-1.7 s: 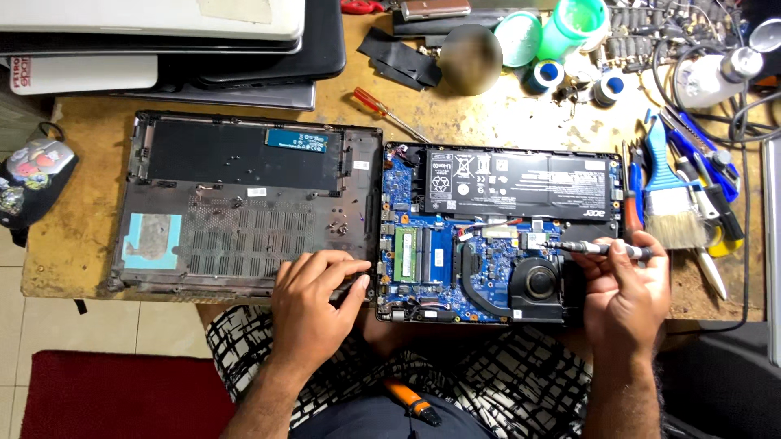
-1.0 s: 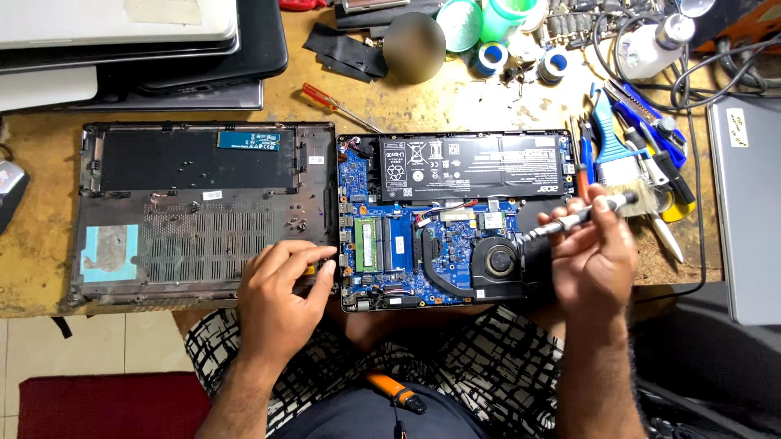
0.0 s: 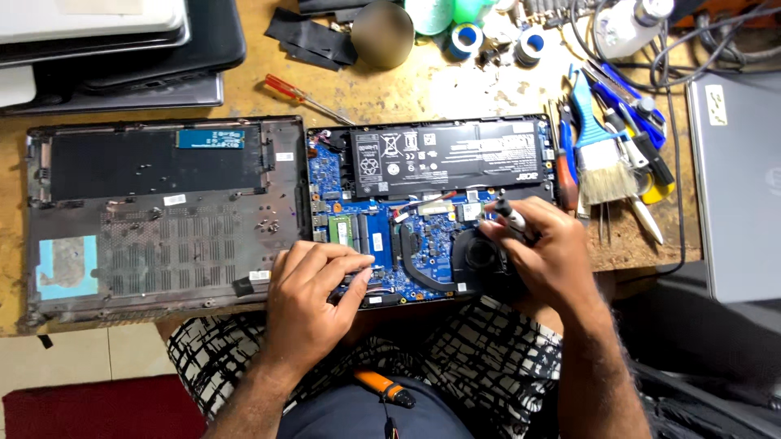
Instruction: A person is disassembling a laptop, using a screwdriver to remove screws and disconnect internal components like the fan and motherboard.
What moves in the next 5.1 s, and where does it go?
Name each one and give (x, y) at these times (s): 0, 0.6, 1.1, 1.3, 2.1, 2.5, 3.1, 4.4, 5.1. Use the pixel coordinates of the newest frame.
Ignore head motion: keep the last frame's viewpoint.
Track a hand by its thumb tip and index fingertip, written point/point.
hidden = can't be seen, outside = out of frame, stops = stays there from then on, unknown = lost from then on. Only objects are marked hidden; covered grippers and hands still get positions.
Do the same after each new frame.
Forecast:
silver and black precision screwdriver: (512, 219) (552, 220) (553, 205) (548, 195) (572, 213) (442, 234) (349, 112) (336, 119) (337, 126)
blue M.2 SSD: (210, 139) (210, 139) (210, 139) (210, 139) (212, 119) (364, 248) (331, 167) stops
left hand: (368, 272)/(369, 261) (438, 264)/(446, 249) (138, 220)/(142, 204) (107, 201)/(110, 187) (204, 118)/(200, 114) (348, 265)/(355, 246) (323, 206)/(303, 171) (332, 214)/(317, 183) (334, 209)/(320, 184)
right hand: (483, 228)/(484, 210) (529, 231)/(526, 207) (606, 208)/(585, 179) (580, 193)/(565, 183) (594, 202)/(628, 177) (416, 255)/(412, 227) (329, 133)/(332, 121) (324, 136)/(326, 130) (333, 137)/(331, 131)

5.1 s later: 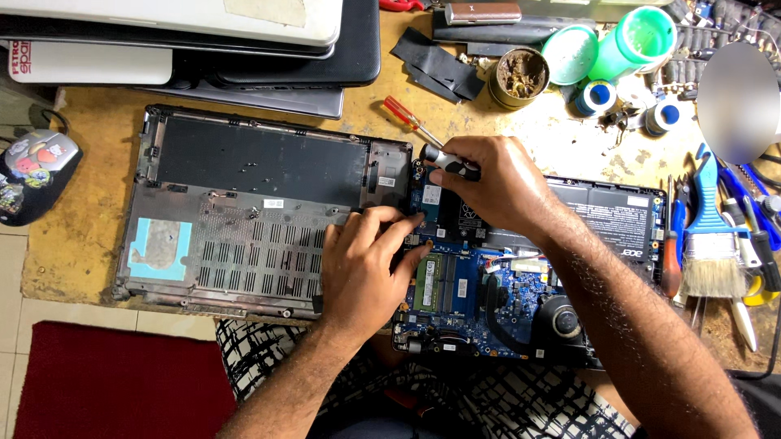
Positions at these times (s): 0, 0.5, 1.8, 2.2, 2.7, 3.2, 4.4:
silver and black precision screwdriver: (447, 162) (462, 152) (544, 235) (534, 241) (511, 286) (502, 310) (517, 294)
left hand: (428, 248)/(420, 221) (424, 250)/(424, 220) (234, 190)/(228, 189) (202, 211)/(228, 216) (379, 273)/(387, 268) (379, 272)/(388, 272) (269, 224)/(264, 197)
right hand: (440, 174)/(438, 165) (444, 180)/(453, 138) (550, 234)/(586, 194) (530, 255)/(583, 194) (496, 296)/(567, 270) (492, 311)/(559, 309) (509, 304)/(576, 279)

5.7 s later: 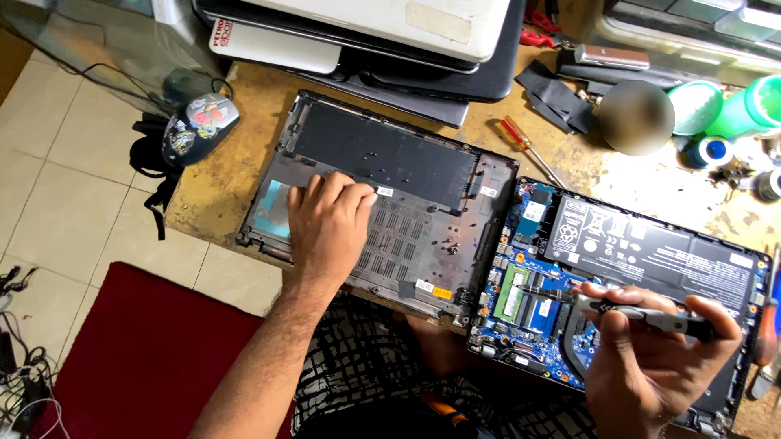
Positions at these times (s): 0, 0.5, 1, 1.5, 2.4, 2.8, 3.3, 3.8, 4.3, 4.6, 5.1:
silver and black precision screwdriver: (626, 313) (636, 315) (642, 321) (641, 323) (618, 314) (621, 315) (628, 320) (640, 327) (623, 319) stops
left hand: (372, 195)/(367, 198) (430, 231)/(431, 222) (451, 244)/(450, 216) (404, 202)/(403, 177) (357, 206)/(350, 191) (373, 197)/(366, 195) (439, 220)/(429, 220) (420, 215)/(419, 200) (363, 209)/(354, 189) (365, 198)/(359, 196) (393, 178)/(395, 165)
right hand: (617, 320)/(691, 309) (636, 319)/(708, 312) (638, 325)/(708, 316) (634, 324)/(705, 321) (618, 318)/(683, 307) (622, 319)/(685, 312) (625, 321)/(697, 316) (639, 327)/(709, 322) (628, 319)/(691, 312) stops

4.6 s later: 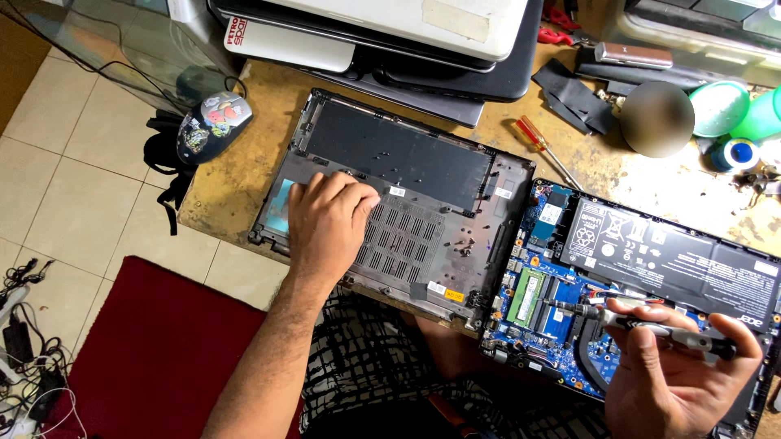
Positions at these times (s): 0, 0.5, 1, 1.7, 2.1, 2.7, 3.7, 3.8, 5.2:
silver and black precision screwdriver: (641, 326) (640, 326) (636, 322) (638, 326) (642, 333) (642, 335) (644, 330) (643, 327) (621, 330)
left hand: (376, 197)/(371, 195) (406, 178)/(407, 165) (356, 210)/(350, 193) (362, 194)/(362, 203) (370, 209)/(366, 200) (367, 207)/(361, 194) (275, 182)/(286, 168) (271, 195)/(281, 179) (265, 242)/(269, 198)
right hand: (646, 327)/(713, 322) (645, 329)/(713, 321) (638, 322)/(700, 314) (640, 325)/(705, 320) (641, 335)/(709, 328) (642, 334)/(707, 330) (650, 328)/(711, 320) (646, 325)/(709, 315) (616, 332)/(619, 307)

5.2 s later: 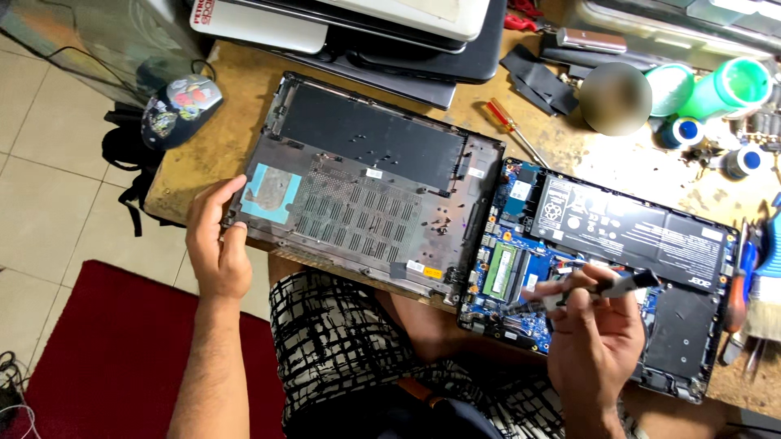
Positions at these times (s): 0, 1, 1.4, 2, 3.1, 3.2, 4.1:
silver and black precision screwdriver: (586, 293) (468, 222) (455, 233) (437, 221) (440, 319) (414, 315) (472, 276)
left hand: (239, 227)/(241, 182) (241, 216)/(245, 180) (241, 215)/(245, 180) (242, 215)/(245, 179) (234, 233)/(234, 189) (232, 236)/(228, 189) (251, 253)/(243, 217)
right hand: (581, 294)/(583, 273) (463, 227)/(466, 216) (452, 238)/(452, 221) (438, 233)/(437, 214) (447, 322)/(445, 283) (431, 318)/(414, 276) (469, 283)/(464, 241)

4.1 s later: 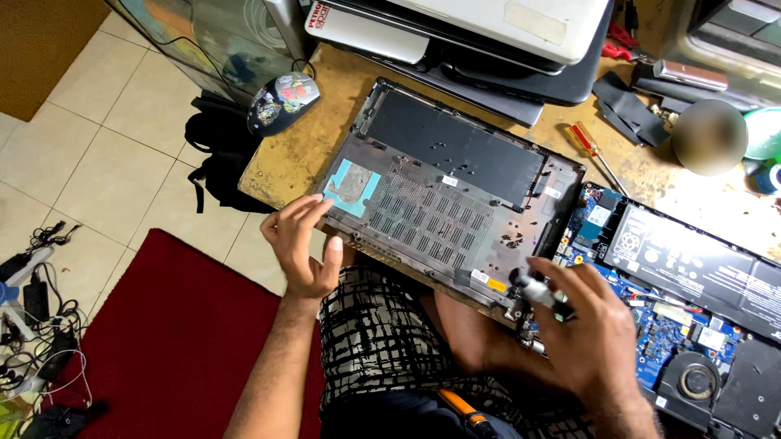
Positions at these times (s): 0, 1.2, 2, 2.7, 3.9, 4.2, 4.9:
silver and black precision screwdriver: (539, 293) (545, 254) (546, 256) (566, 208) (710, 334) (730, 345) (746, 411)
left hand: (336, 238)/(332, 204) (361, 163)/(365, 116) (362, 160)/(370, 123) (365, 161)/(373, 130) (440, 166)/(436, 169) (466, 168)/(458, 179) (603, 347)/(589, 347)
right hand: (536, 299)/(535, 256) (554, 267)/(558, 224) (557, 270)/(561, 221) (574, 225)/(588, 178) (704, 330)/(731, 319) (708, 342)/outside (706, 398)/outside

